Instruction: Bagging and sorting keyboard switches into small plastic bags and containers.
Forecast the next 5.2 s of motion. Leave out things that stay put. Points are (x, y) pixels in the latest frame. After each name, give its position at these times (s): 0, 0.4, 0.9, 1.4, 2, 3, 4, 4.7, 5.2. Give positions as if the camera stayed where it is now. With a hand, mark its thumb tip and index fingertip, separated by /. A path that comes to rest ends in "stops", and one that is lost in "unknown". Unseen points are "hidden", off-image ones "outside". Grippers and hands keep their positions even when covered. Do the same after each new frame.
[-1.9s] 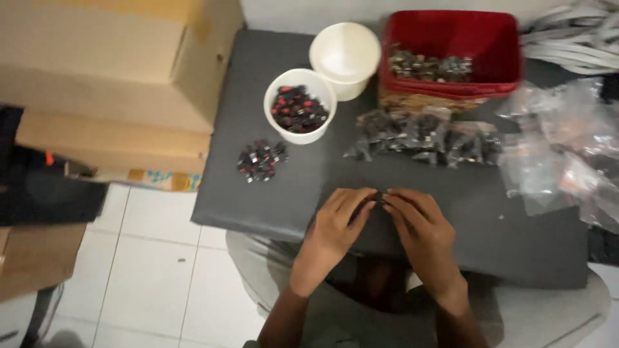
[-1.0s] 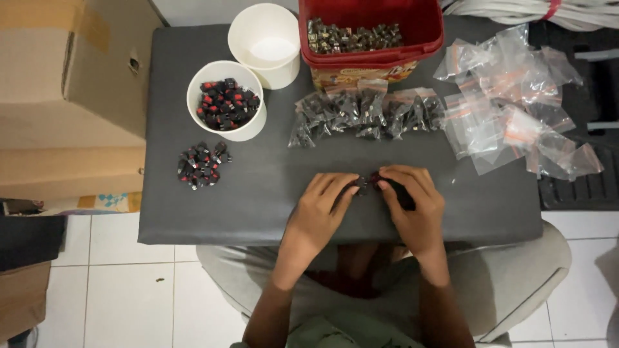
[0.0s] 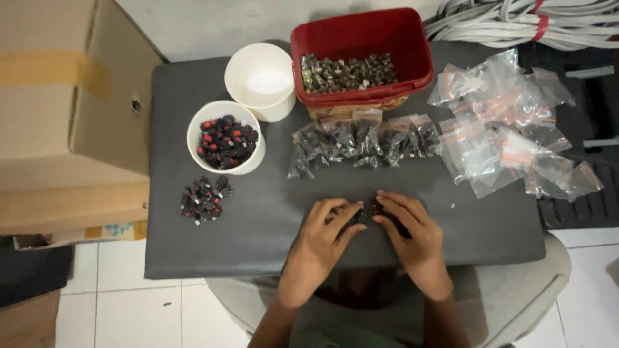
black and red switch: hidden hidden hidden hidden hidden (197, 229) (217, 231) (371, 207) hidden
left hand: (363, 229)/(362, 204) (361, 229)/(360, 201) (360, 232)/(361, 202) (282, 227)/(276, 206) (181, 247)/(166, 233) (194, 235)/(189, 222) (218, 234)/(215, 223) (368, 211)/(372, 200) (378, 224)/(366, 188)
right hand: (377, 217)/(380, 199) (374, 217)/(377, 202) (368, 223)/(373, 205) (291, 219)/(284, 202) (198, 235)/(189, 219) (211, 228)/(203, 220) (227, 228)/(221, 225) (417, 199)/(417, 198) (400, 201)/(395, 191)

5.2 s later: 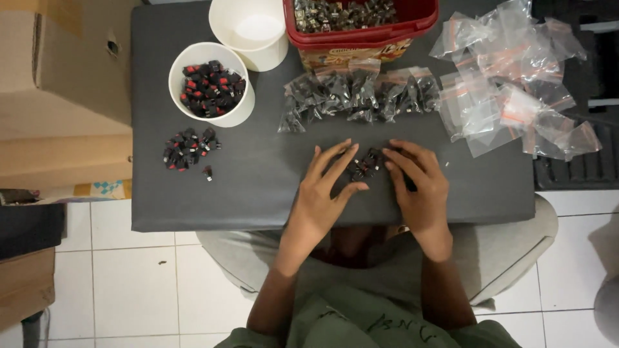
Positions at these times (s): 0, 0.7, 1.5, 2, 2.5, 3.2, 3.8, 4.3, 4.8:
black and red switch: hidden hidden hidden hidden (169, 177) (246, 165) (340, 149) hidden hidden
black and red switch: hidden hidden hidden hidden (191, 180) (258, 161) (384, 139) (378, 149) hidden
left hand: (366, 181)/(356, 143) (362, 178)/(359, 147) (245, 189)/(217, 169) (179, 196)/(157, 181) (173, 180)/(167, 172) (247, 171)/(242, 157) (338, 155)/(340, 144) (367, 187)/(359, 141) (357, 186)/(356, 143)
right hand: (391, 159)/(386, 148) (382, 165)/(373, 150) (251, 174)/(236, 160) (188, 183)/(182, 171) (191, 184)/(187, 176) (260, 166)/(253, 154) (385, 142)/(387, 135) (386, 154)/(376, 142) (373, 168)/(367, 148)

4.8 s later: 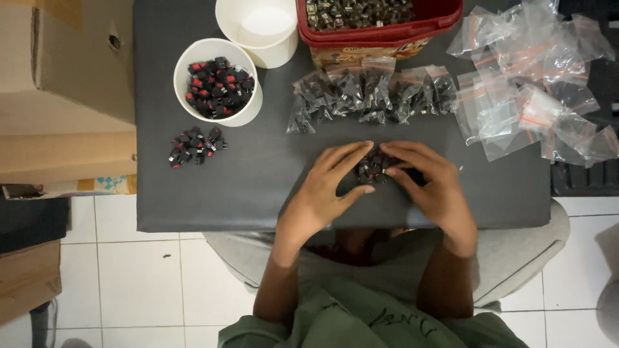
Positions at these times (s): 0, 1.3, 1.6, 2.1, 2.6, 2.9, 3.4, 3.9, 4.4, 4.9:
left hand: (371, 187)/(372, 143) (372, 194)/(370, 144) (372, 195)/(369, 145) (372, 194)/(368, 145) (371, 191)/(368, 142) (371, 189)/(368, 143) (370, 186)/(370, 146) (396, 185)/(397, 146) (473, 153)/(479, 132) (474, 154)/(484, 131)
right hand: (388, 169)/(383, 148) (379, 176)/(375, 158) (386, 168)/(380, 156) (376, 174)/(372, 156) (372, 178)/(372, 155) (371, 183)/(370, 158) (374, 179)/(370, 156) (396, 179)/(396, 160) (515, 146)/(508, 142) (507, 146)/(503, 133)

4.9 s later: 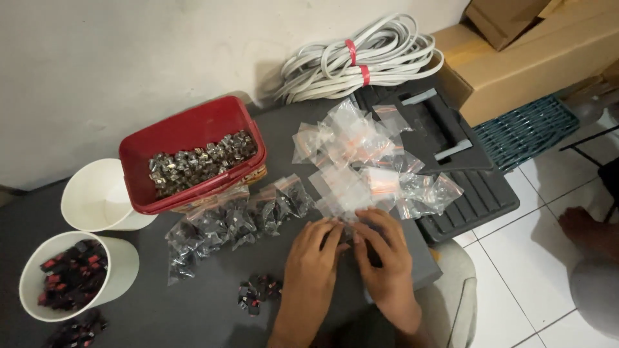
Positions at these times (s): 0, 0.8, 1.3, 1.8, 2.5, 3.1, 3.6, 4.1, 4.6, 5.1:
small clear zip bag: (346, 215) (283, 283) (209, 309) (212, 306) (229, 314) (212, 301) (241, 301) (252, 298) (247, 307) (230, 311)
left hand: (345, 247)/(343, 224) (258, 289)/(272, 278) (238, 316)/(196, 268) (208, 308)/(199, 303) (258, 329)/(229, 297) (241, 312)/(217, 293) (259, 316)/(237, 283) (259, 320)/(244, 280) (263, 322)/(250, 279) (252, 328)/(226, 277)
right hand: (360, 235)/(353, 225) (297, 280)/(291, 264) (226, 310)/(210, 261) (238, 314)/(227, 303) (226, 338)/(256, 336) (210, 308)/(249, 316) (243, 297)/(266, 305) (276, 301)/(269, 284) (283, 306)/(281, 302) (256, 335)/(270, 301)

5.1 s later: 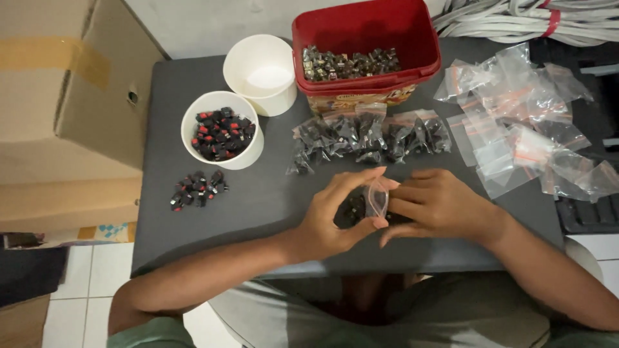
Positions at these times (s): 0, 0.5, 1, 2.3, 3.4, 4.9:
left hand: (393, 221)/(382, 166) (385, 216)/(379, 167) (385, 209)/(377, 161) (388, 216)/(381, 175) (393, 226)/(389, 187) (391, 225)/(386, 181)
right hand: (379, 235)/(394, 212) (379, 219)/(386, 215) (372, 228)/(371, 222) (384, 187)/(389, 187) (410, 200)/(414, 188) (397, 204)/(404, 189)

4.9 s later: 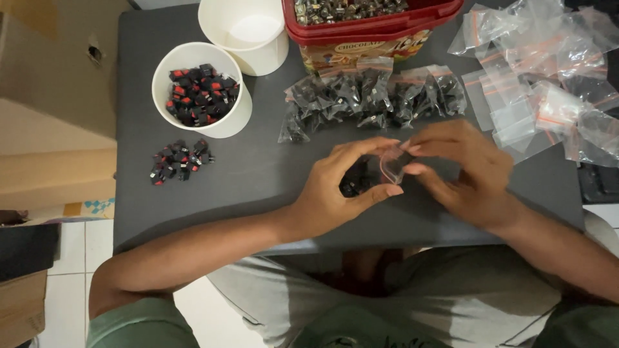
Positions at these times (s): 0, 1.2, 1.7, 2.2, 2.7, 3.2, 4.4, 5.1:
small clear zip bag: (390, 165) (387, 166) (386, 165) (376, 163) (372, 157) (382, 162) (382, 178) (370, 159)
black and red switch: hidden hidden hidden hidden (393, 153) (427, 147) (401, 174) hidden
left hand: (397, 193)/(392, 144) (396, 190)/(391, 145) (394, 187)/(391, 144) (386, 184)/(377, 140) (382, 179)/(372, 132) (393, 186)/(383, 137) (399, 202)/(395, 155) (376, 174)/(374, 136)
right hand: (405, 169)/(414, 152) (444, 149)/(439, 135) (446, 164)/(419, 148) (379, 187)/(374, 179) (390, 165)/(389, 145) (435, 151)/(444, 136) (405, 187)/(410, 170) (388, 182)/(388, 170)

